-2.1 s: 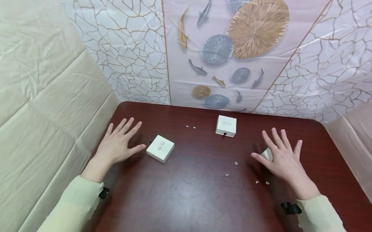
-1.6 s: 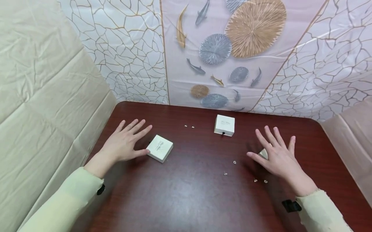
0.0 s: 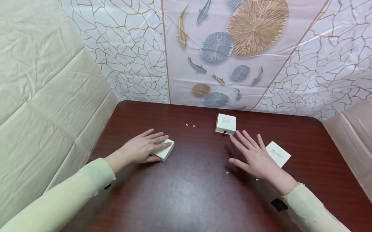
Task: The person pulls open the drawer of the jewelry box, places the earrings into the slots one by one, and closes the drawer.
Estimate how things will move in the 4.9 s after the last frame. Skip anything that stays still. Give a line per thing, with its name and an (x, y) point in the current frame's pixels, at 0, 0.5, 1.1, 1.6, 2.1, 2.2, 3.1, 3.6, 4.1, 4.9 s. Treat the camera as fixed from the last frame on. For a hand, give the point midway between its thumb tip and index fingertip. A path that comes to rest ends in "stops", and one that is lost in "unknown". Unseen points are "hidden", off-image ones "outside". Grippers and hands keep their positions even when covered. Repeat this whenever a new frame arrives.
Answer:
white jewelry box with sliding drawer: (163, 148) (165, 149) (165, 144) (167, 143) (166, 143) (166, 143) (168, 138) (168, 140) stops
left hand: (168, 151) (172, 150) (174, 145) (175, 142) (172, 147) (173, 148) (176, 141) (178, 140) (171, 143) (169, 140)

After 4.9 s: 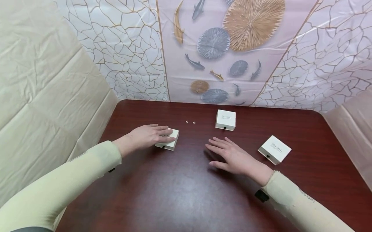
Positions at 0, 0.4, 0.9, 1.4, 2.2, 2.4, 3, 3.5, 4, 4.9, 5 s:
left hand: (168, 138) (168, 140) (170, 146) (176, 144) (174, 146) (175, 146) (175, 148) (174, 147) (173, 148) stops

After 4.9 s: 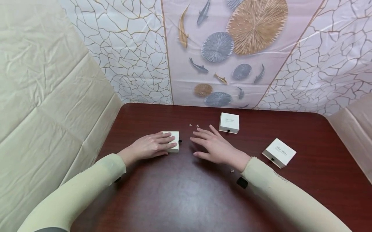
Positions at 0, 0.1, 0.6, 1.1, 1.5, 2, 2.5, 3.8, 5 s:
right hand: (196, 146) (192, 144) (185, 139) (183, 140) (182, 140) (182, 141) (184, 142) (195, 143) (198, 127)

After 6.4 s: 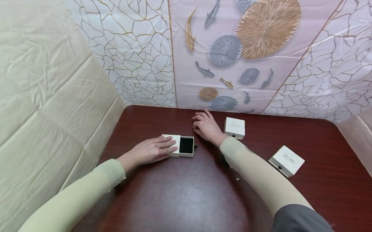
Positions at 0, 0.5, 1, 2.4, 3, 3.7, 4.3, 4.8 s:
small silver stud earring: (194, 130) hidden hidden (189, 133) (187, 140) (187, 142) stops
right hand: (198, 130) (198, 129) (198, 130) (194, 132) (192, 139) (191, 140) (191, 141) (191, 144)

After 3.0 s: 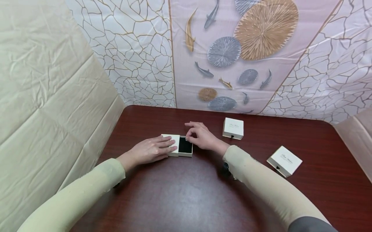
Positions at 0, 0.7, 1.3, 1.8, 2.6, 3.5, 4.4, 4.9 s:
right hand: (191, 139) (190, 140) (190, 141) (190, 144) (190, 143) (191, 142) (197, 132) (204, 130)

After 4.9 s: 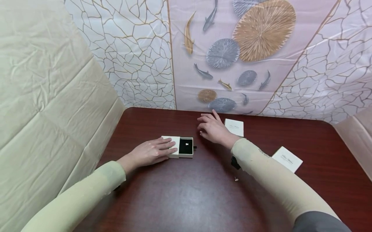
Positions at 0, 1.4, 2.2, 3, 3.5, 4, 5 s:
small silver stud earring: (201, 131) (200, 132) (196, 131) (189, 139) (186, 146) (186, 149) (185, 151)
right hand: (203, 131) (204, 132) (201, 131) (193, 140) (191, 146) (190, 149) (190, 150)

